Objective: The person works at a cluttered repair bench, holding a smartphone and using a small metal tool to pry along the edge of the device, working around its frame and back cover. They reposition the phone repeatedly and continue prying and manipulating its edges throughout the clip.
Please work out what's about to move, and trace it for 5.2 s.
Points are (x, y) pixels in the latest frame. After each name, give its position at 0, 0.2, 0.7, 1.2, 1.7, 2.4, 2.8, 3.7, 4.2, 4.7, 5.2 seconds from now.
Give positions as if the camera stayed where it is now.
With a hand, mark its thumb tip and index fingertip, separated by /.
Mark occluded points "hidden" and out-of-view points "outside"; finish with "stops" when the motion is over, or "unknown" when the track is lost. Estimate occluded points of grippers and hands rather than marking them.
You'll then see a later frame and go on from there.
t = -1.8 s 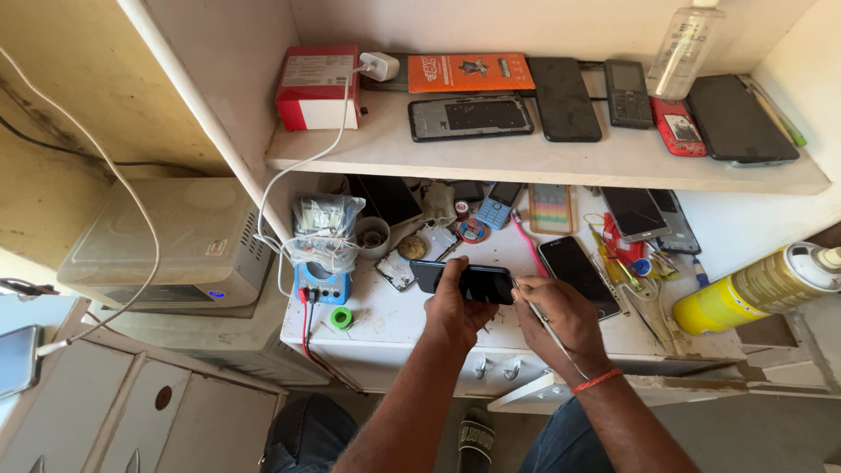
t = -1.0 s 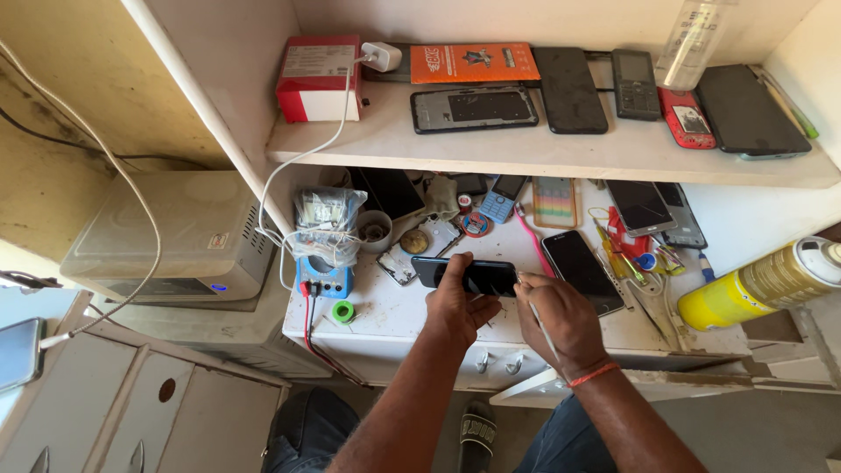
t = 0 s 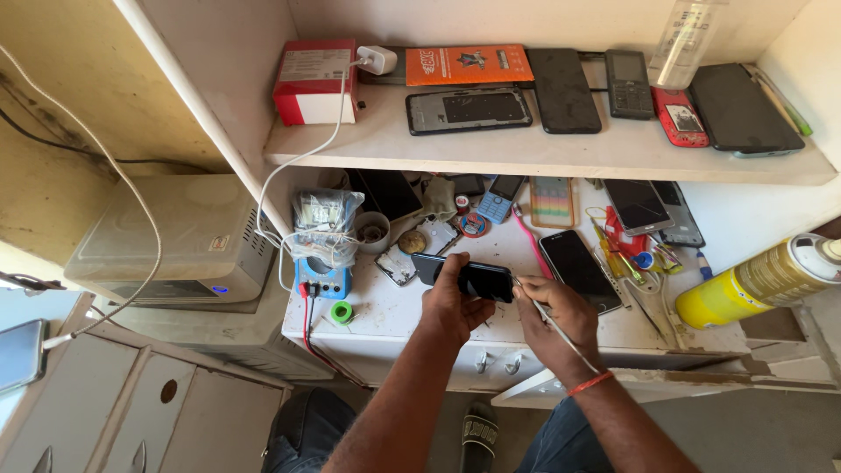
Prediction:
dark smartphone: (463, 277) (462, 278) (462, 277) (464, 278) (469, 280) (470, 282) (471, 282) (470, 285) (469, 284) (468, 285) (484, 282)
thin metal pry tool: (557, 328) (537, 336) (573, 286) (550, 332) (572, 317) (553, 324) (569, 296) (559, 293) (545, 330) (552, 292) (574, 279)
left hand: (463, 256)/(471, 279) (463, 257)/(472, 279) (465, 257)/(474, 280) (467, 258)/(474, 280) (471, 260)/(476, 284) (480, 264)/(471, 285) (482, 266)/(463, 281) (482, 271)/(467, 283) (483, 270)/(459, 283) (484, 272)/(462, 284) (483, 290)/(467, 288)
right hand: (515, 293)/(527, 288) (510, 293)/(519, 293) (527, 271)/(531, 276) (520, 297)/(526, 292) (522, 294)/(531, 289) (528, 306)/(530, 298) (527, 293)/(533, 287) (512, 288)/(525, 290) (520, 306)/(516, 299) (509, 283)/(518, 287) (528, 274)/(536, 275)

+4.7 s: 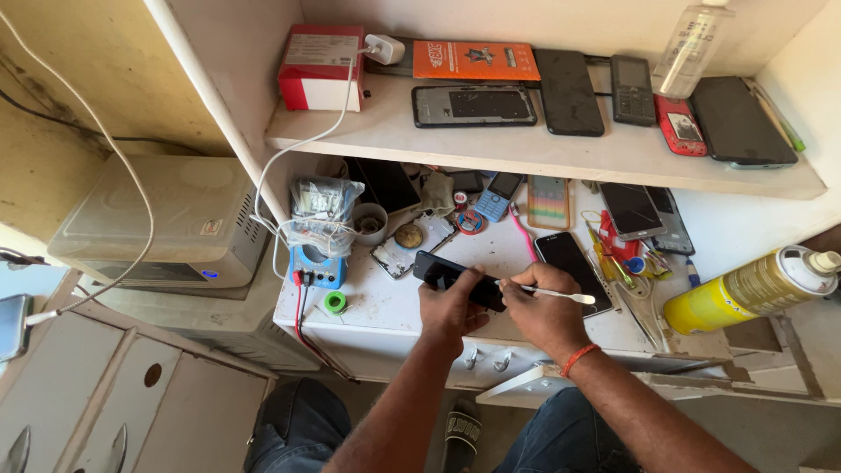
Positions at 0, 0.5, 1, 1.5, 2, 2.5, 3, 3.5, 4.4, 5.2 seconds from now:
dark smartphone: (461, 281) (476, 280) (464, 280) (467, 281) (474, 279) (470, 277) (465, 278) (467, 286) (472, 292) (475, 293)
thin metal pry tool: (544, 292) (565, 281) (530, 332) (546, 327) (532, 296) (516, 301) (524, 320) (526, 345) (525, 352) (529, 357)
left hand: (478, 269)/(455, 281) (475, 288)/(458, 285) (471, 278)/(466, 273) (483, 293)/(467, 273) (493, 294)/(475, 269) (493, 304)/(470, 273) (482, 300)/(431, 258) (481, 300)/(421, 265) (476, 299)/(432, 251) (462, 286)/(435, 254)
right hand: (502, 281)/(511, 285) (521, 274)/(528, 275) (497, 304)/(498, 290) (503, 322)/(502, 311) (509, 320)/(511, 309) (496, 323)/(501, 308) (498, 321)/(499, 306) (497, 321)/(494, 301) (498, 331)/(499, 306) (502, 331)/(501, 308)

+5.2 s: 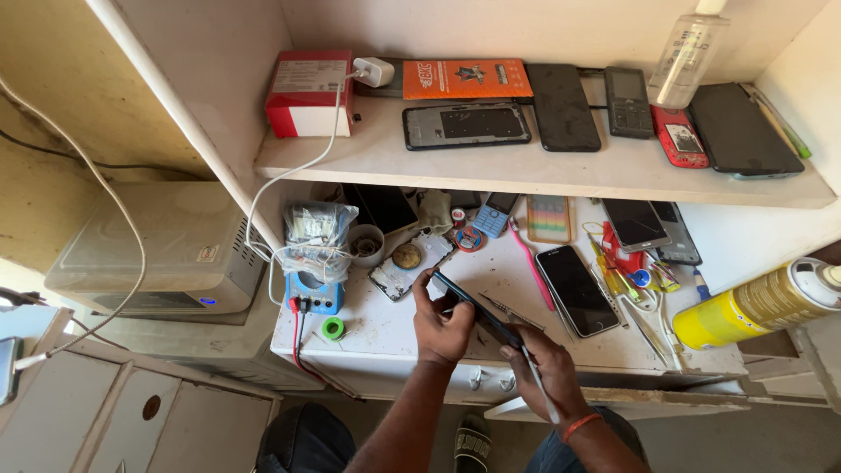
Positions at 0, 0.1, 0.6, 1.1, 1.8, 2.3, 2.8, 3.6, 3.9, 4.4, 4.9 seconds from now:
dark smartphone: (478, 310) (479, 310) (483, 309) (482, 311) (485, 314) (482, 302) (471, 309) (473, 306) (476, 311) (473, 316) (474, 326)
thin metal pry tool: (536, 374) (541, 371) (542, 369) (542, 358) (542, 359) (544, 354) (541, 371) (530, 366) (535, 367) stops
left hand: (464, 303)/(436, 271) (454, 295)/(436, 275) (444, 284)/(440, 278) (426, 285)/(435, 289) (430, 284)/(434, 291) (482, 300)/(423, 270) (477, 319)/(433, 269) (494, 337)/(427, 272) (497, 340)/(425, 269) (495, 341)/(429, 268) (463, 315)/(461, 286)
right hand: (507, 349)/(505, 325) (508, 346)/(507, 321) (513, 345)/(513, 321) (516, 333)/(513, 315) (517, 336)/(517, 316) (512, 336)/(513, 320) (510, 360)/(501, 328) (514, 355)/(497, 321) (517, 357)/(507, 322) (527, 345)/(518, 314) (518, 341)/(511, 314)

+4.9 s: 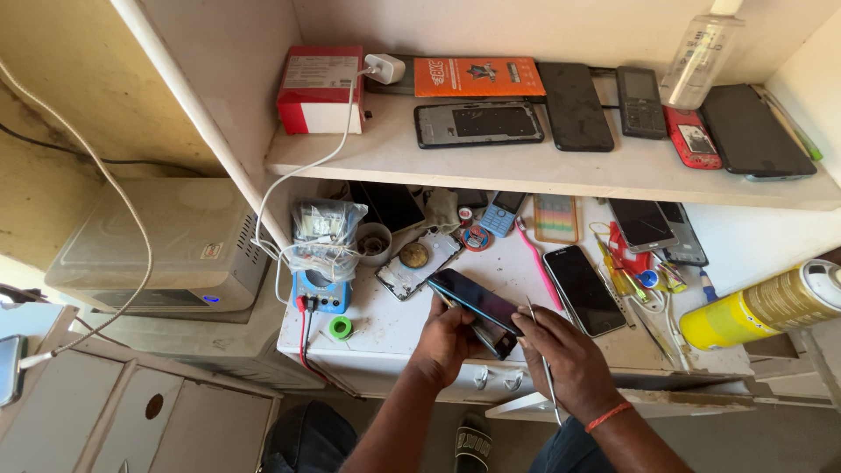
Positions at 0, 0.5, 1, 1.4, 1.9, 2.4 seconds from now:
thin metal pry tool: (544, 361) (554, 350) (542, 350) (541, 340) (552, 335) (540, 348)
dark blue phone back cover: (477, 301) (483, 293) (480, 299) (482, 295) (491, 289) (482, 300)
left hand: (468, 315)/(466, 285) (469, 309)/(466, 282) (460, 299)/(463, 278) (468, 300)/(465, 280) (480, 309)/(473, 298) (459, 309)/(456, 316)
right hand: (524, 341)/(517, 313) (534, 326)/(528, 302) (504, 342)/(513, 309) (508, 336)/(517, 303) (518, 326)/(523, 296) (519, 335)/(516, 311)

